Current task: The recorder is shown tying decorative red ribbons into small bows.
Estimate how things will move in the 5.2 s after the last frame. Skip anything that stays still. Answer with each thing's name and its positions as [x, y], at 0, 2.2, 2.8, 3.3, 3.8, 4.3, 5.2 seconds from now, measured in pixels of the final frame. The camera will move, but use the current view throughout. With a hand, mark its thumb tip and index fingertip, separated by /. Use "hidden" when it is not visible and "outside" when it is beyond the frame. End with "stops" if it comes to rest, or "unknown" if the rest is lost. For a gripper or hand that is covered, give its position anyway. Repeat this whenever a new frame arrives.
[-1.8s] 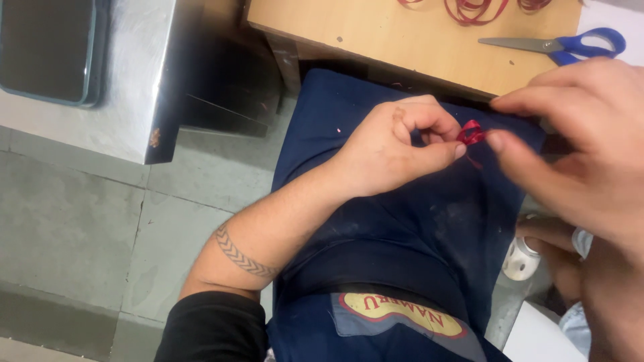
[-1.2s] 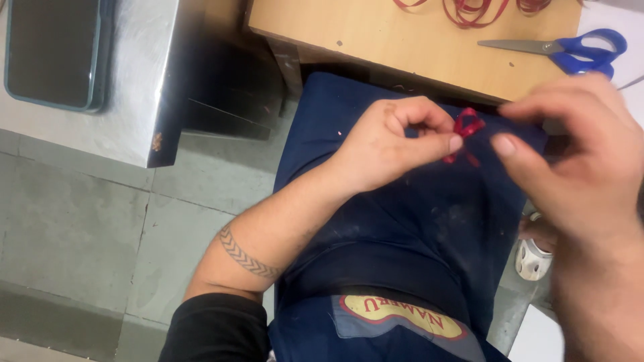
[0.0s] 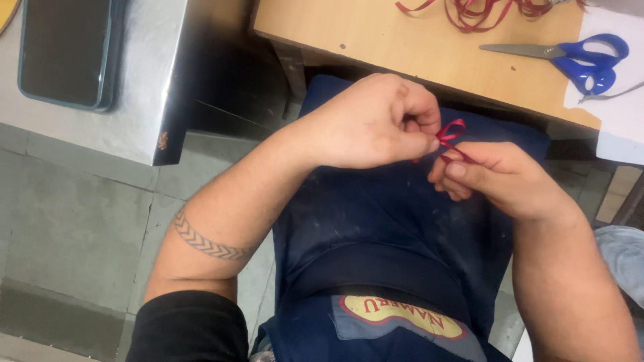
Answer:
blue-handled scissors: [560, 53] [559, 119] [524, 105] [520, 105] [572, 105] [597, 117] outside
small red ribbon bow: [448, 134] [443, 89] [455, 103] [461, 105] [400, 95] outside outside
left hand: [429, 149]/[419, 148] [436, 76]/[449, 77] [455, 91]/[464, 88] [453, 87]/[464, 83] [405, 55]/[406, 69] outside [422, 167]/[425, 171]
right hand: [453, 170]/[437, 177] [592, 179]/[567, 129] [569, 160]/[546, 111] [568, 149]/[543, 113] [575, 151]/[580, 128] [584, 154]/[578, 160] [484, 44]/[457, 50]

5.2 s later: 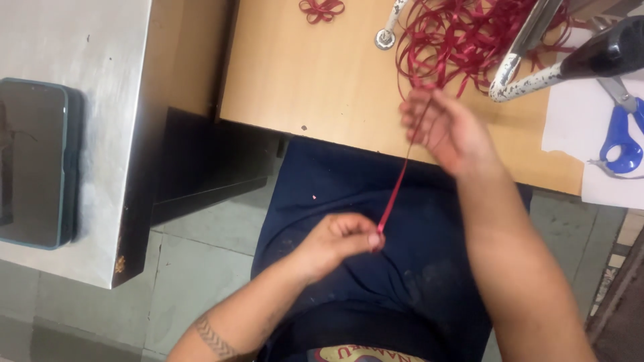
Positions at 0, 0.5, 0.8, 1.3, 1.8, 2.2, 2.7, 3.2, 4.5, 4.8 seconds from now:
length of red ribbon: [394, 193] [390, 173] [384, 200] [398, 230] [388, 243] [391, 270] [397, 276] [371, 261] [381, 216] [381, 207]
left hand: [375, 241]/[379, 242] [365, 244]/[369, 237] [386, 229]/[391, 220] [392, 254]/[408, 228] [377, 271]/[396, 241] [374, 294]/[403, 263] [367, 330]/[400, 315] [347, 300]/[372, 289] [382, 236]/[389, 189] [382, 222]/[386, 176]
right hand: [441, 93]/[414, 99] [476, 101]/[454, 105] [401, 235]/[399, 216] [407, 266]/[403, 261] [401, 285]/[397, 279] [424, 269]/[420, 245] [437, 123]/[431, 109] [487, 100]/[516, 47] [389, 252]/[390, 252] [389, 243]/[389, 239]

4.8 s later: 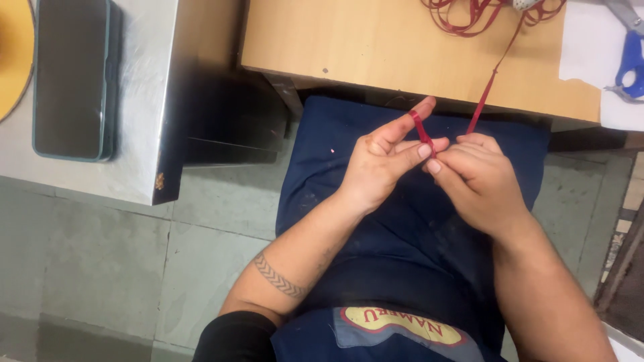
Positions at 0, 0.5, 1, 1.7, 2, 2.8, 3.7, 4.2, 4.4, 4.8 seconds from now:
blue-handled scissors: [634, 36] [634, 36] [634, 36] [634, 36] [634, 36] [634, 36] [597, 84] [580, 106] [569, 97] [629, 110]
length of red ribbon: [423, 132] [429, 132] [423, 122] [429, 126] [432, 122] [416, 128] [416, 163] [433, 162] [430, 163] [377, 146]
left hand: [424, 146]/[426, 104] [427, 144]/[433, 105] [424, 134]/[426, 99] [431, 135]/[435, 104] [433, 139]/[442, 105] [412, 135]/[415, 102] [410, 180]/[428, 160] [429, 181]/[453, 161] [425, 178]/[449, 160] [384, 163]/[401, 131]
right hand: [431, 165]/[430, 164] [444, 167]/[439, 171] [468, 167]/[472, 154] [450, 188]/[449, 188] [470, 147]/[480, 114] [473, 141]/[473, 129] unknown

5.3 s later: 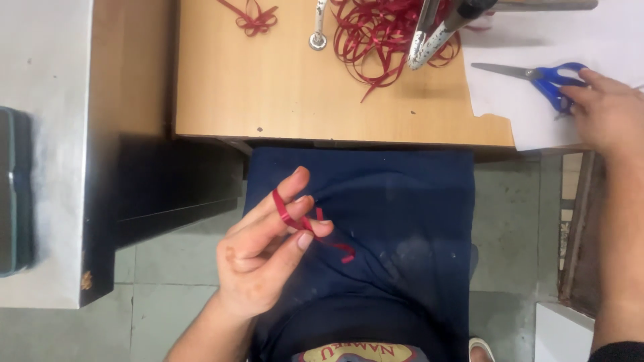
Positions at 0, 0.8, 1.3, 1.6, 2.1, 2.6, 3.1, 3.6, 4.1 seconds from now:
blue-handled scissors: [537, 75] [498, 93] stops
length of red ribbon: [298, 221] [333, 223] [338, 220] [332, 214] [357, 203] [356, 203] [358, 200] [364, 205] [383, 238]
left hand: [301, 238]/[305, 202] [319, 243]/[323, 200] [334, 239]/[338, 202] [345, 212]/[348, 168] [369, 209]/[368, 176] [372, 211]/[373, 179] [370, 217]/[372, 179] [362, 226]/[373, 206] [371, 244]/[391, 228]
right hand: [576, 104]/[569, 87] [376, 267]/[366, 243] [366, 266]/[353, 271] [366, 326]/[366, 303] [381, 238]/[363, 224] [364, 225]/[356, 215] [354, 221]/[363, 224] [363, 218]/[375, 222] [381, 217]/[377, 214]

